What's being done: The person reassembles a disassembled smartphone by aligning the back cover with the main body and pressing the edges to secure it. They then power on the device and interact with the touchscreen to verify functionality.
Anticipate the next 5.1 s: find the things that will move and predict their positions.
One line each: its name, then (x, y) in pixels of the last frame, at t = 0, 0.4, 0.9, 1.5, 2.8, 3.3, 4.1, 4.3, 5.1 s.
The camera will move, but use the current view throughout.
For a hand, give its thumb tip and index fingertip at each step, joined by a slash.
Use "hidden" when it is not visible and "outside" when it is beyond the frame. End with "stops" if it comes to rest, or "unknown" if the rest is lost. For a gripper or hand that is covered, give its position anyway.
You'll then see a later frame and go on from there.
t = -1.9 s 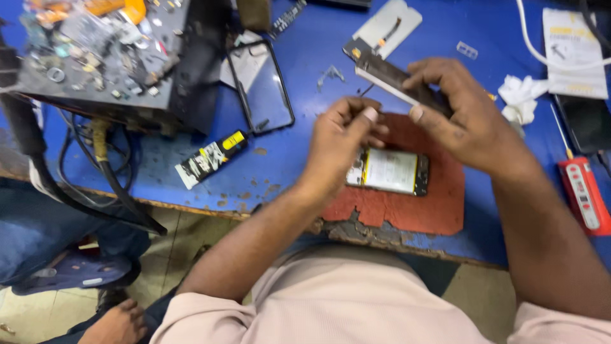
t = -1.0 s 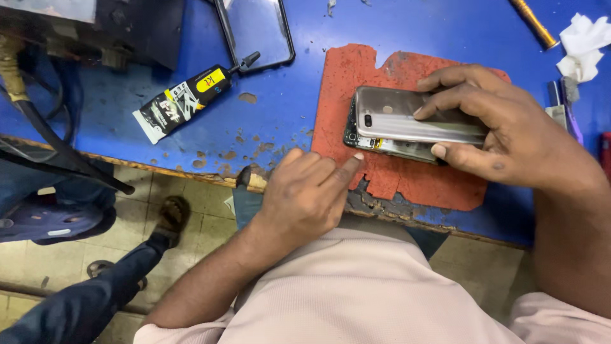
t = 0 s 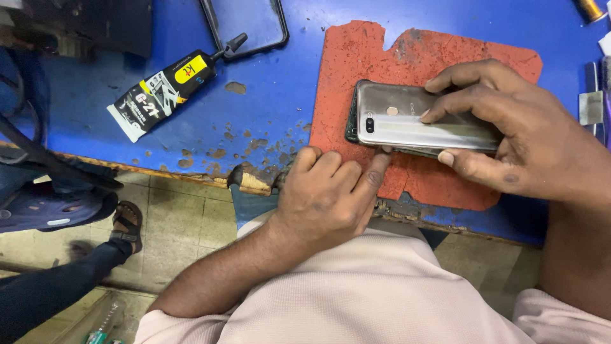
silver phone back cover: (428, 118) (426, 121) (425, 125) (427, 123) (427, 149) (434, 141) (418, 119) (421, 121) (427, 176)
left hand: (369, 183)/(385, 151) (368, 184)/(384, 151) (374, 185)/(378, 151) (368, 183)/(377, 155) (376, 173)/(406, 124) (381, 173)/(405, 114) (389, 160)/(398, 106) (381, 160)/(407, 108) (371, 173)/(393, 159)
right hand: (460, 161)/(434, 116) (452, 163)/(432, 120) (456, 167)/(431, 123) (453, 166)/(433, 118) (508, 128)/(519, 119) (464, 97)/(462, 82) (506, 140)/(507, 134) (507, 133)/(505, 129) (502, 134)/(505, 128)

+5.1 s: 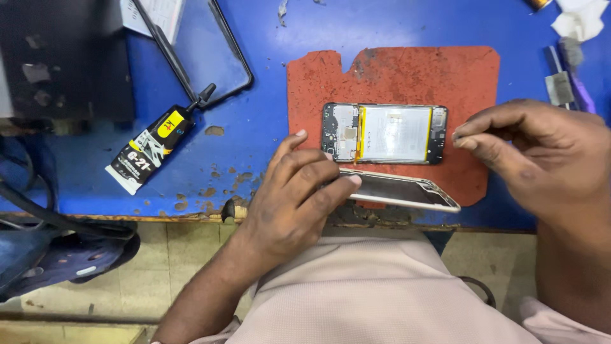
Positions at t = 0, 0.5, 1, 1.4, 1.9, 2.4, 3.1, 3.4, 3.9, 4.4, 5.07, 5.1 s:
silver phone back cover: (391, 190) (384, 193) (387, 193) (385, 194) (384, 195) (385, 195) (387, 185) (382, 154) (386, 145) (384, 143) (380, 138) (380, 139)
left hand: (339, 192)/(354, 179) (338, 207)/(345, 194) (350, 211)/(347, 203) (351, 210)/(348, 203) (351, 211)/(346, 205) (351, 209)/(346, 204) (340, 192)/(352, 174) (333, 174)/(340, 131) (331, 169)/(327, 114) (327, 168)/(328, 117) (317, 163)/(326, 114) (316, 163)/(326, 115)
right hand: (470, 132)/(472, 125) (389, 185)/(389, 165) (380, 186)/(373, 168) (395, 191)/(374, 174) (396, 197)/(371, 182) (394, 194)/(373, 181) (418, 227)/(412, 189) (423, 165)/(419, 135) (418, 155)/(397, 124) (403, 182)/(387, 132) (402, 180)/(385, 137) (402, 180)/(385, 137)

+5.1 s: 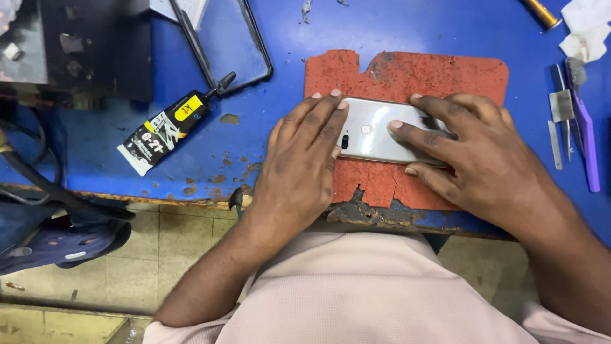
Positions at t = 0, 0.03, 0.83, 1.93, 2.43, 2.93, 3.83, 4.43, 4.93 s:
silver phone back cover: (393, 131) (393, 131) (395, 132) (411, 96) (425, 78) (432, 66) (441, 46) (498, 52) (478, 113)
Oppo smartphone body: (393, 134) (393, 134) (395, 133) (408, 93) (419, 81) (425, 79) (428, 98) (468, 87) (460, 109)
left hand: (330, 152)/(344, 104) (329, 151)/(344, 104) (327, 156)/(346, 104) (385, 111)/(399, 78) (413, 92)/(430, 64) (401, 75)/(414, 46) (422, 87)/(436, 50) (457, 125)/(466, 75) (441, 133)/(447, 120)
right hand: (411, 173)/(397, 131) (411, 173)/(397, 130) (411, 169)/(391, 133) (447, 113)/(431, 84) (433, 91)/(448, 76) (448, 85)/(463, 63) (472, 90)/(499, 54) (518, 83)/(557, 60) (478, 120)/(484, 95)

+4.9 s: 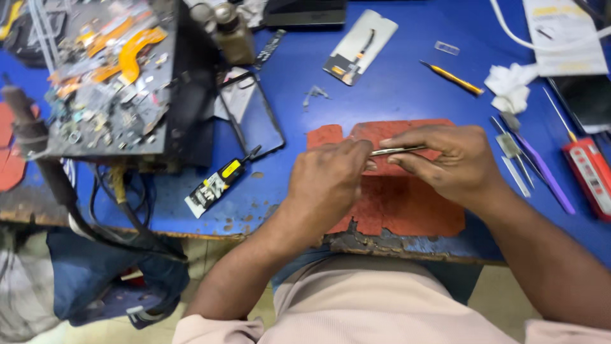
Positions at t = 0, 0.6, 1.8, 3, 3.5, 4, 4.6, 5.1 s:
silver phone back cover: (390, 150) (386, 143) (387, 136) hidden hidden (374, 161) (375, 152) (383, 162)
Oppo smartphone body: (390, 153) (387, 151) (391, 147) (381, 164) (380, 155) (374, 168) (376, 158) (383, 169)
left hand: (370, 165)/(368, 156) (349, 153)/(350, 136) (367, 171)/(361, 144) (366, 155)/(367, 143) (358, 146)/(358, 132) (355, 166)/(344, 162) (314, 168)/(305, 130) (358, 171)/(360, 156)
right hand: (397, 156)/(391, 140) (408, 145)/(407, 131) (428, 137)/(435, 123) (374, 186)/(384, 138) (397, 159)/(398, 136) (396, 174)/(396, 157) (397, 162)/(404, 147) (390, 172)/(391, 154)

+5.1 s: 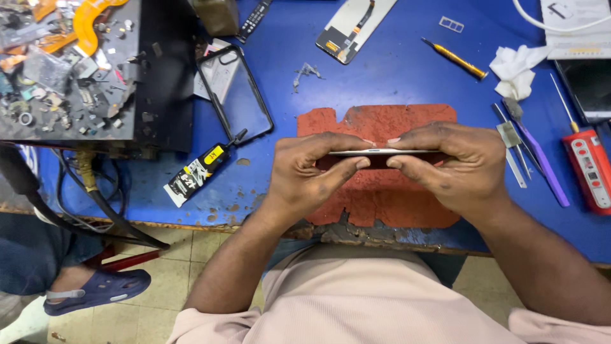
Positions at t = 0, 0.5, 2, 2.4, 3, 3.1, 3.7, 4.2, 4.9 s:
silver phone back cover: (390, 151) (383, 140) (378, 130) (383, 137) (382, 131) (383, 131) hidden hidden hidden
Oppo smartphone body: (390, 159) (384, 152) (380, 160) (378, 159) (380, 160) (380, 159) (378, 138) (391, 133) (400, 138)
left hand: (362, 160)/(365, 144) (358, 151)/(361, 131) (371, 149)/(373, 130) (374, 152)/(376, 131) (371, 140)/(375, 128) (372, 141)/(376, 128) (362, 117)/(362, 98) (384, 112)/(381, 105) (387, 119)/(386, 101)
right hand: (396, 161)/(399, 142) (401, 150)/(408, 136) (402, 148)/(404, 132) (401, 151)/(399, 134) (397, 142)/(396, 130) (397, 144)/(396, 130) (392, 147)/(393, 125) (400, 142)/(422, 113) (409, 126)/(421, 108)

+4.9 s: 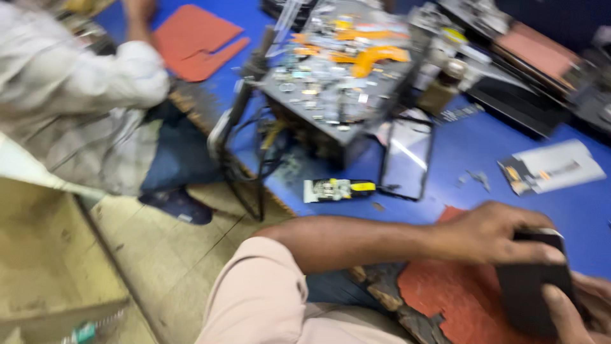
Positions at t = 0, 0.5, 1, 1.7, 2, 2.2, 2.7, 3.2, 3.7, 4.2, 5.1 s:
Oppo smartphone body: (537, 284) (536, 269) (534, 270) (526, 259) (524, 254) (546, 248) outside (564, 272) (536, 270) stops
left hand: (553, 261)/(554, 246) (547, 244)/(549, 236) (544, 244)/(543, 244) (541, 234)/(539, 234) (536, 224)/(534, 225) (535, 204)/(547, 209) (543, 276)/(572, 252) (533, 259)/(509, 257) (517, 199)/(528, 200) (526, 237)/(559, 221) (519, 238)/(553, 235)
right hand: (544, 282)/(566, 276) (549, 271)/(571, 264) (544, 276)/(559, 271) (537, 278)/(565, 256) (523, 283)/(526, 263) (539, 281)/(544, 266) (569, 284)/(587, 265) (529, 289)/(546, 268) (521, 293)/(524, 262) (521, 298)/(526, 257) (513, 294)/(522, 258)

